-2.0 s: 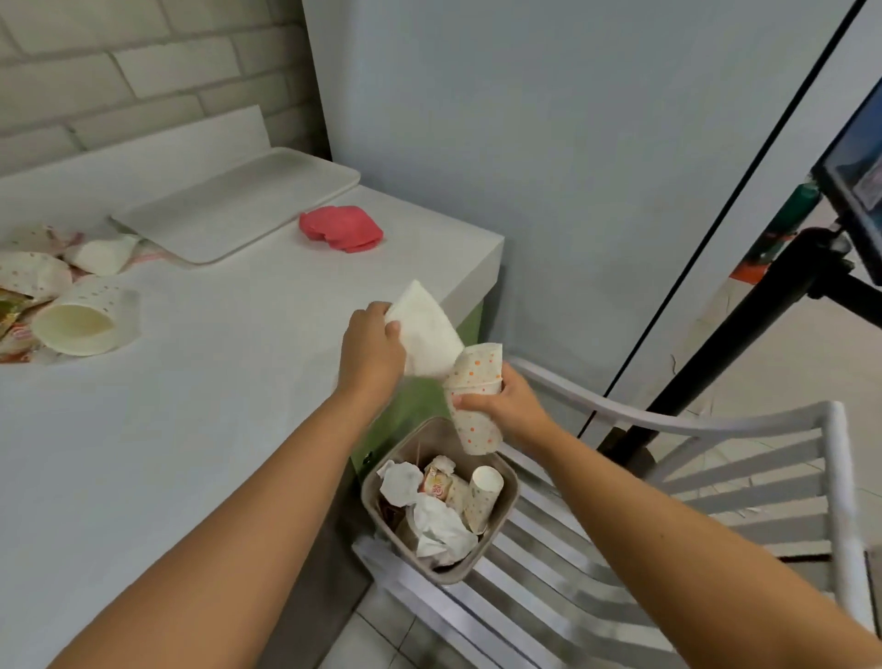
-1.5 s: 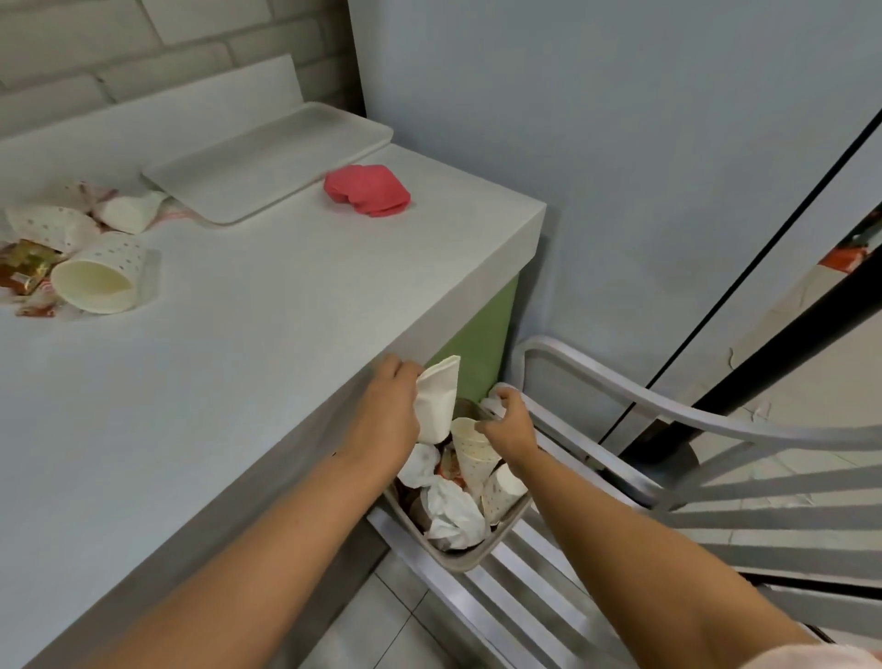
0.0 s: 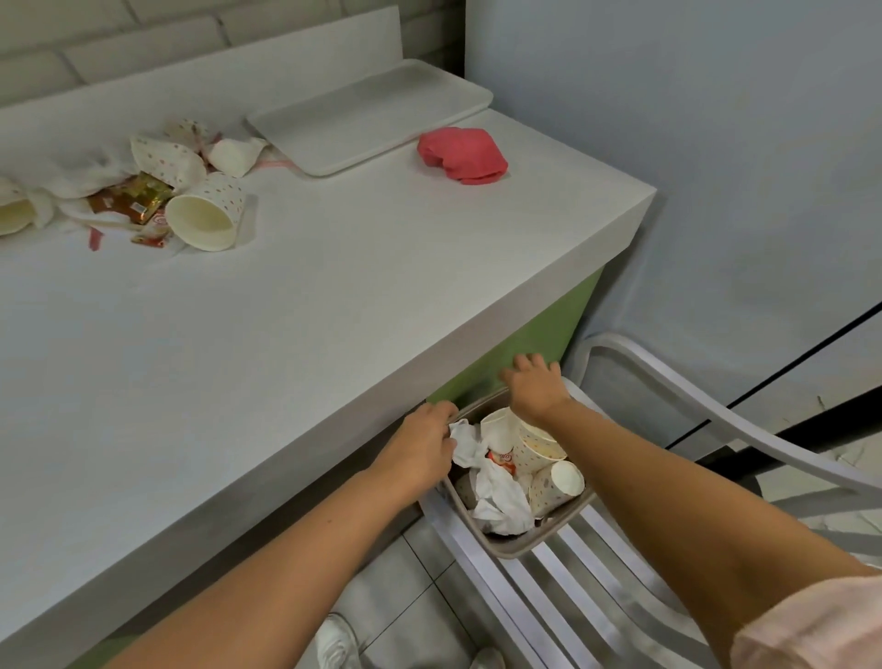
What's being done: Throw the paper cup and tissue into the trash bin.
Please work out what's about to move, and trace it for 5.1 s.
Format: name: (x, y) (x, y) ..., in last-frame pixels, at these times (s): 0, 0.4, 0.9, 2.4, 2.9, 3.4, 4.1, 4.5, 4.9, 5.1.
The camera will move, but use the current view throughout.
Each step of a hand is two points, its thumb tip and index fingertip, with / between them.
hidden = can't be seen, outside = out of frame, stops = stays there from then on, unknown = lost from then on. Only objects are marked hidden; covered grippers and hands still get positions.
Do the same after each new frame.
left hand: (456, 428)/(460, 399) (463, 360)/(475, 352) (262, 279)/(264, 259) outside outside outside outside outside outside outside
right hand: (522, 389)/(504, 372) (509, 372)/(506, 373) (310, 297)/(324, 305) outside outside outside outside outside outside outside

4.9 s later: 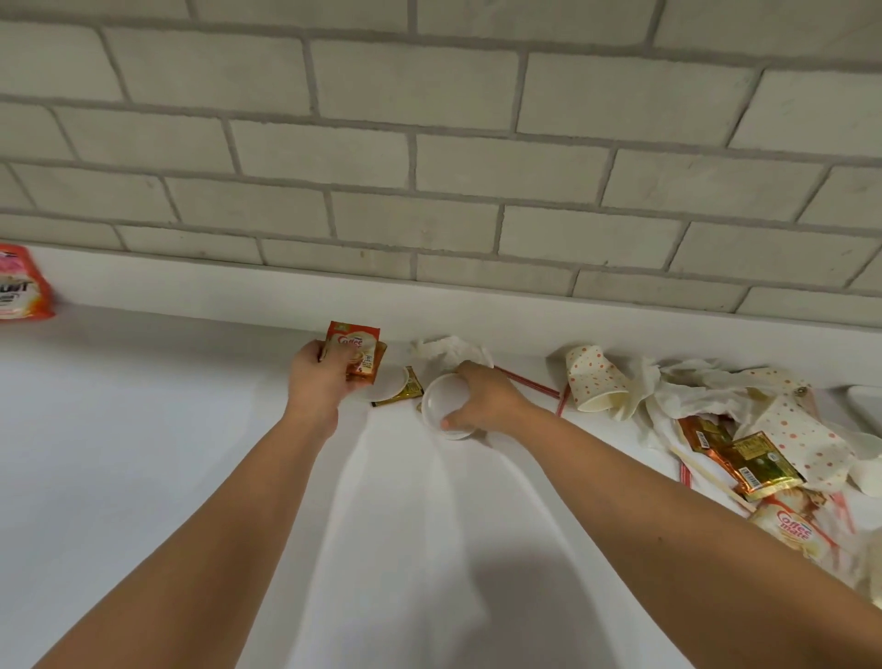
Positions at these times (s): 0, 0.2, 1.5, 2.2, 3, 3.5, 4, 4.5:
orange and gold creamer sachet: (353, 348) (340, 350) (606, 415) hidden hidden hidden hidden hidden
gold foil sachet: (373, 360) (364, 360) (567, 439) outside hidden hidden hidden hidden
gold and brown foil sachet: (489, 392) (489, 392) (678, 516) hidden hidden hidden hidden hidden
clear round plastic lid: (449, 406) (474, 370) (698, 479) hidden outside outside outside outside
left hand: (353, 346)/(352, 345) (341, 348)/(336, 345) (575, 394)/(571, 391) unknown
right hand: (439, 421)/(453, 375) (460, 375)/(477, 364) (682, 486)/(660, 433) unknown

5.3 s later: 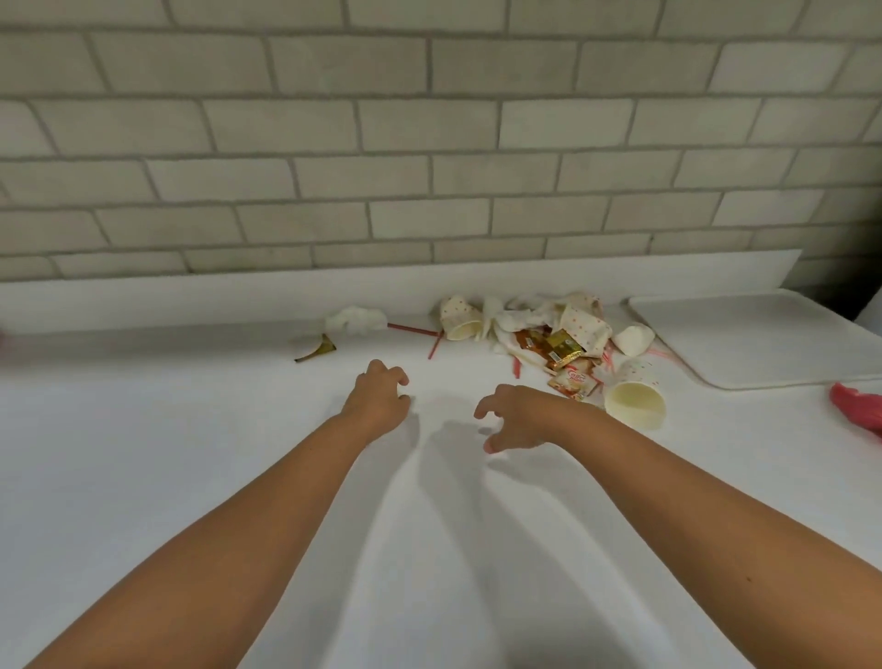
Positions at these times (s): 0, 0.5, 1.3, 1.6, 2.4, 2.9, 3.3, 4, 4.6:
crumpled white tissue: (354, 321) (354, 321) (342, 317) (341, 311) hidden hidden hidden outside outside
red stirrer straw: (412, 330) (412, 330) hidden hidden (378, 334) (388, 337) (498, 357) outside outside
left hand: (408, 390)/(405, 376) (330, 354)/(316, 336) (320, 340)/(326, 328) (314, 343)/(321, 321) (308, 344)/(320, 321) (317, 336)/(328, 320) (441, 333)/(454, 308) (878, 490)/outside outside
right hand: (479, 445)/(471, 411) (399, 385)/(396, 367) (358, 317)/(344, 292) (359, 301)/(356, 300) (397, 342)/(394, 331) (412, 366)/(404, 347) (487, 347)/(492, 360) outside/(879, 543) outside

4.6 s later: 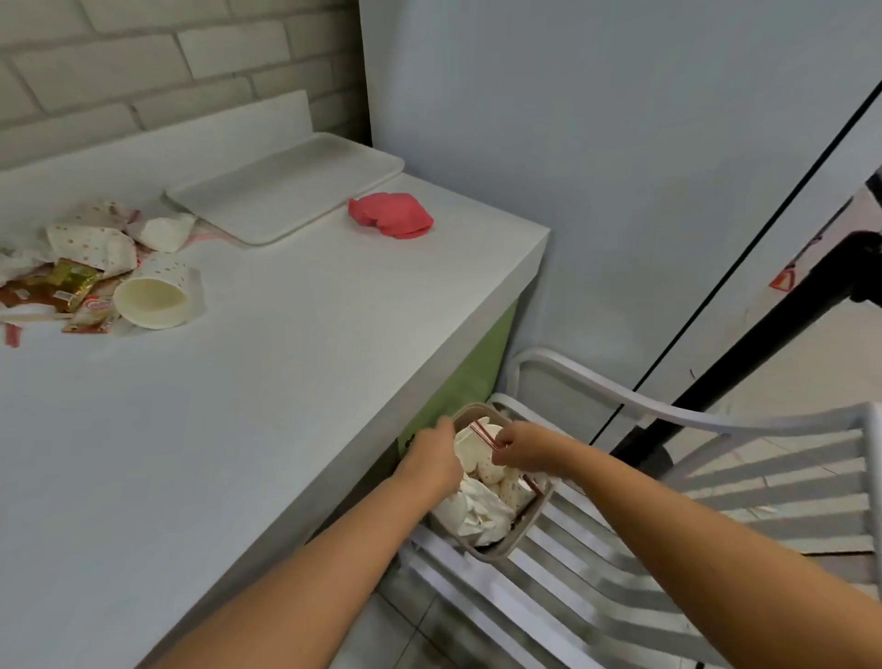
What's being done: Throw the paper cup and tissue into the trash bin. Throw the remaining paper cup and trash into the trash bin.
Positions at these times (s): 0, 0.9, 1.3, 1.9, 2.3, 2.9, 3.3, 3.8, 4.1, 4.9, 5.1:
crumpled white tissue: (531, 479) (496, 510) (489, 518) stops
red stirrer straw: (504, 457) (479, 504) (477, 500) (470, 489) stops
left hand: (447, 456)/(451, 439) (449, 462)/(429, 427) (451, 457)/(435, 427) (436, 377)/(436, 389) (262, 345)/(260, 361) outside outside outside outside outside outside
right hand: (494, 455)/(494, 459) (482, 477)/(489, 479) (471, 476)/(473, 477) (443, 440)/(457, 441) (308, 405)/(332, 396) (14, 428)/(45, 418) outside outside outside outside outside

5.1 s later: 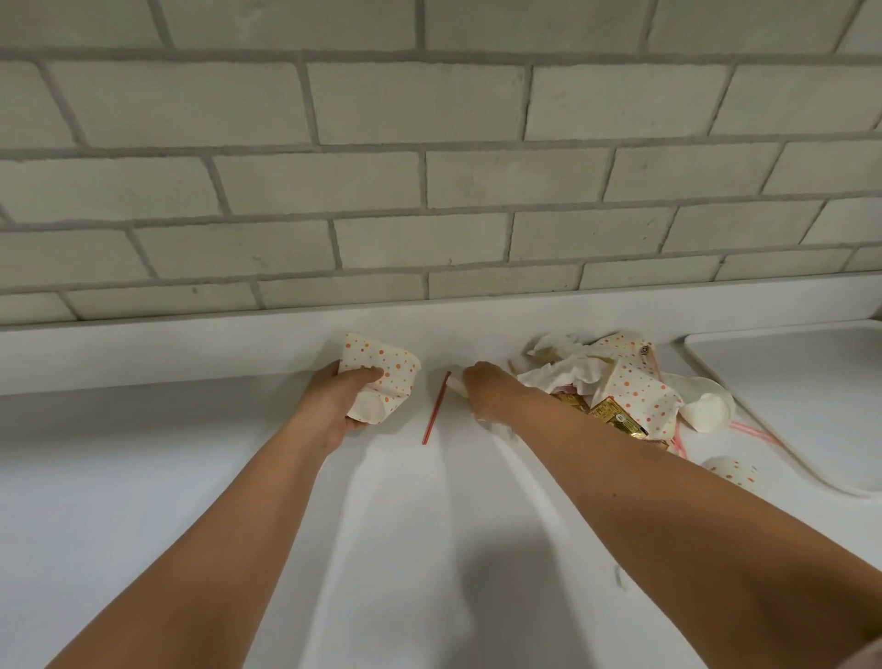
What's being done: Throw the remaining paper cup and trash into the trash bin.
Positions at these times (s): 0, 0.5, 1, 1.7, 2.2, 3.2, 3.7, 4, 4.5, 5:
crumpled polka-dot paper cup: (378, 377) (365, 375) (376, 375) (469, 412) (852, 587) outside outside outside outside outside
small white tissue: (466, 388) hidden hidden (568, 531) outside outside hidden hidden hidden hidden
red stirrer straw: (436, 408) (432, 421) (451, 421) (562, 512) outside outside hidden hidden hidden hidden
left hand: (383, 372)/(375, 362) (369, 366)/(361, 357) (381, 366)/(373, 354) (455, 393)/(451, 375) (849, 530)/(836, 546) outside outside outside outside outside
right hand: (483, 407)/(472, 387) (431, 378)/(444, 385) (468, 434)/(459, 418) (546, 511)/(548, 498) outside outside outside outside outside outside

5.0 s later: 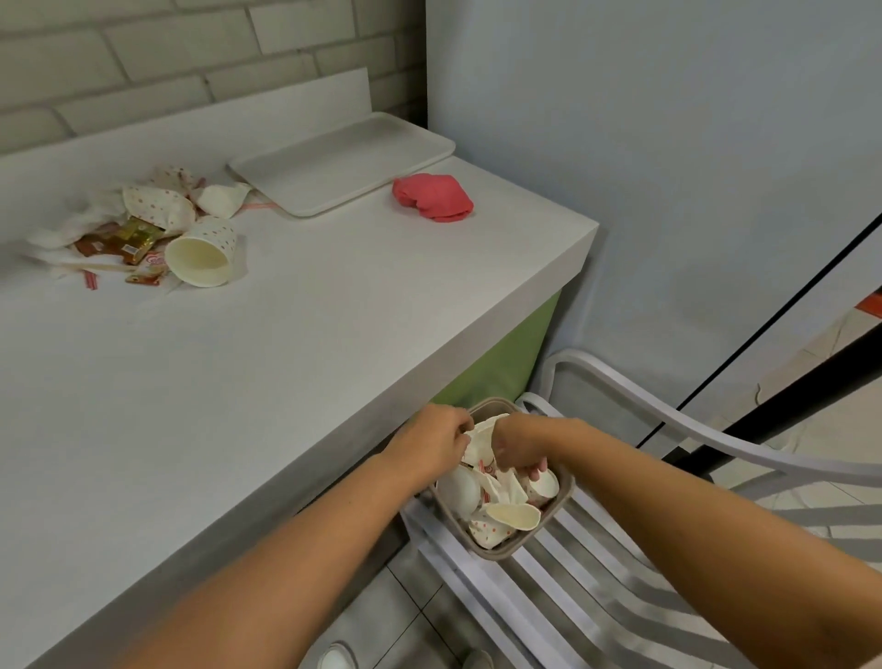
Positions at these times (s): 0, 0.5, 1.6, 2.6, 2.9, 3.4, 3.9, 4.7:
intact polka-dot paper cup: (203, 252) (203, 252) (165, 214) (28, 233) (34, 208) (158, 201) (332, 238) (527, 372)
flattened polka-dot paper cup: (158, 207) (158, 207) (158, 207) (151, 208) (157, 185) (229, 164) (341, 172) (536, 332)
left hand: (467, 428)/(472, 422) (332, 310)/(339, 312) (102, 279)/(86, 232) (51, 243)/outside (61, 225)/outside (174, 220)/(122, 155) (346, 258)/(295, 170) (551, 399)/(524, 311)
right hand: (505, 463)/(514, 469) (359, 360)/(377, 369) (171, 190)/(157, 174) (162, 216)/(168, 203) (175, 172)/(172, 167) (239, 164)/(226, 114) (347, 183)/(357, 145) (518, 368)/(526, 299)

